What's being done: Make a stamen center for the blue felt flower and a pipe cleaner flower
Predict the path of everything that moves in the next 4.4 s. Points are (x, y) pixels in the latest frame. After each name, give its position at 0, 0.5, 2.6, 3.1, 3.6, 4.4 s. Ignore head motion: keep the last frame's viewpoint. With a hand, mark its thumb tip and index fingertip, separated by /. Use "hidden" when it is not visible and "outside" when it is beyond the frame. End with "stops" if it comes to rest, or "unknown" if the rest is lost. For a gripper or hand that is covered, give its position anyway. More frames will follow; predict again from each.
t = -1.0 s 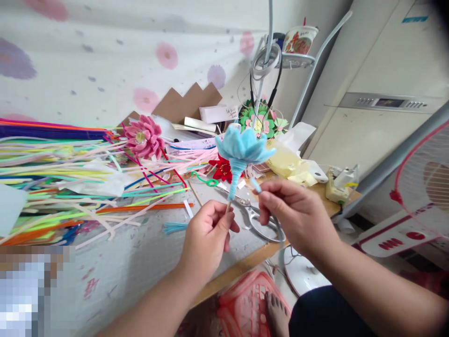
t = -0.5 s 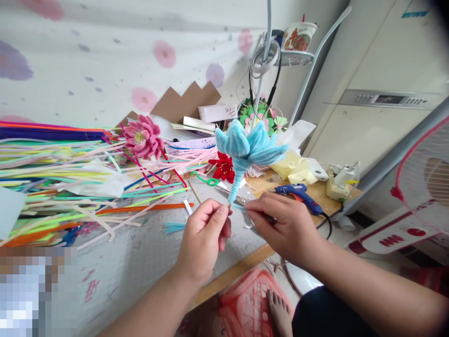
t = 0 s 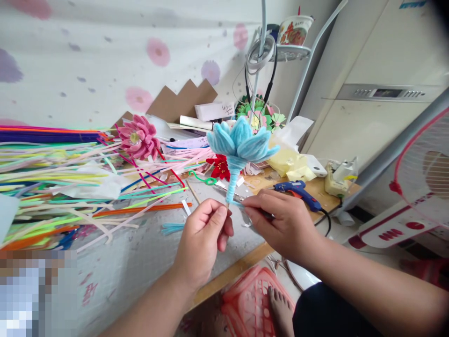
light blue pipe cleaner flower on a wooden stick: (236, 163) (239, 165) (304, 221) (231, 161) (239, 169) (248, 164)
light blue pipe cleaner: (238, 204) (237, 207) hidden (198, 211) (188, 218) (176, 224)
left hand: (226, 207)/(227, 221) (227, 206)/(222, 228) (261, 254)/(257, 281) (221, 208)/(225, 233) (222, 211)/(223, 238) (226, 204)/(231, 219)

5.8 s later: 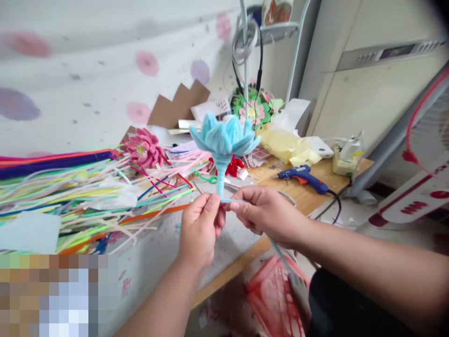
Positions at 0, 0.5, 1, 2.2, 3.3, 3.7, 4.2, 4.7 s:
light blue pipe cleaner flower on a wooden stick: (222, 157) (220, 158) (222, 159) (244, 147) (244, 134) (245, 133) (236, 134) (232, 136)
light blue pipe cleaner: (272, 243) (266, 250) (257, 235) (242, 246) (246, 237) (252, 233) (256, 233) (254, 229)
left hand: (218, 194)/(221, 213) (215, 193)/(219, 211) (217, 195)/(223, 214) (226, 203)/(231, 214) (238, 206)/(235, 215) (234, 207)/(239, 220) (239, 210)/(245, 225) (241, 214)/(245, 226)
right hand: (226, 203)/(235, 215) (230, 204)/(230, 214) (229, 208)/(222, 206) (231, 192)/(237, 193) (238, 184)/(245, 188) (239, 185)/(247, 192) (240, 187)/(245, 191) (239, 189)/(244, 192)

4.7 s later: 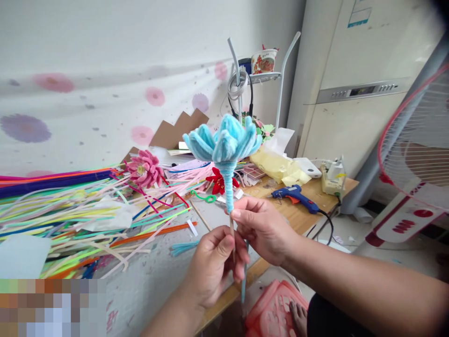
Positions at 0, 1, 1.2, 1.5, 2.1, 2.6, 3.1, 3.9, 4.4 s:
light blue pipe cleaner flower on a wooden stick: (227, 165) (235, 161) (236, 162) (230, 162) (241, 160) (231, 161) (234, 160) (244, 159) (240, 161)
right hand: (232, 214)/(237, 215) (237, 210)/(243, 215) (236, 205)/(244, 212) (236, 211)/(240, 217) (236, 212)/(242, 215) (233, 212)/(239, 214) (233, 219)/(237, 219) (235, 217)/(238, 220) (234, 215)/(236, 217)

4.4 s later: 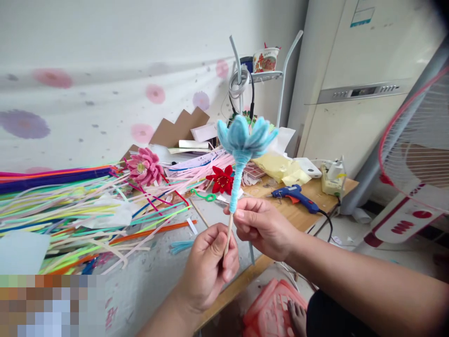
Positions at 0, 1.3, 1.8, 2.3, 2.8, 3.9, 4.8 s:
light blue pipe cleaner flower on a wooden stick: (241, 159) (234, 155) (242, 153) (242, 158) (230, 153) (241, 154) (226, 153)
light blue pipe cleaner: (251, 250) (253, 238) (240, 203) (238, 202) (233, 205) (236, 209) (231, 220)
left hand: (228, 231)/(233, 248) (242, 237)/(242, 243) (238, 238)/(239, 243) (237, 234)/(238, 240) (236, 233)/(239, 240) (237, 235)/(234, 244) (233, 244)/(244, 255)
right hand: (235, 213)/(236, 216) (235, 212)/(244, 214) (240, 210)/(245, 215) (237, 208)/(244, 212) (234, 213)/(239, 215) (234, 218)/(241, 218) (234, 230)/(235, 231)

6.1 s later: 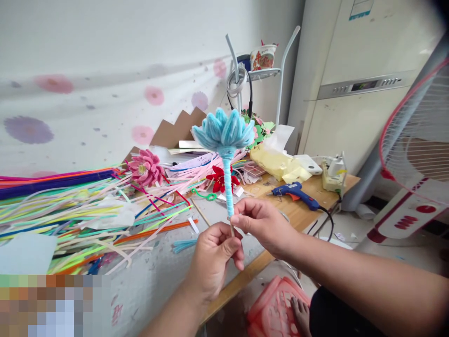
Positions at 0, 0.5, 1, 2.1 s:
light blue pipe cleaner flower on a wooden stick: (226, 152) (220, 155) (217, 158) (226, 168)
light blue pipe cleaner: (230, 210) (230, 209) (228, 212) (237, 252)
left hand: (241, 238)/(239, 243) (237, 234)/(238, 239) (236, 234)/(240, 243) (239, 262)/(247, 283)
right hand: (228, 223)/(237, 222) (228, 220)/(237, 222) (228, 221)/(234, 224) (244, 245)/(239, 252)

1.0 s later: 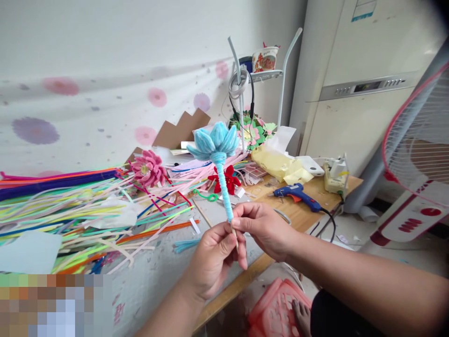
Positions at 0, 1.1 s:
light blue pipe cleaner flower on a wooden stick: (219, 159) (228, 169)
light blue pipe cleaner: (229, 213) (239, 252)
left hand: (237, 234)/(241, 244) (241, 262)/(248, 284)
right hand: (230, 222)/(235, 225) (245, 245)/(241, 253)

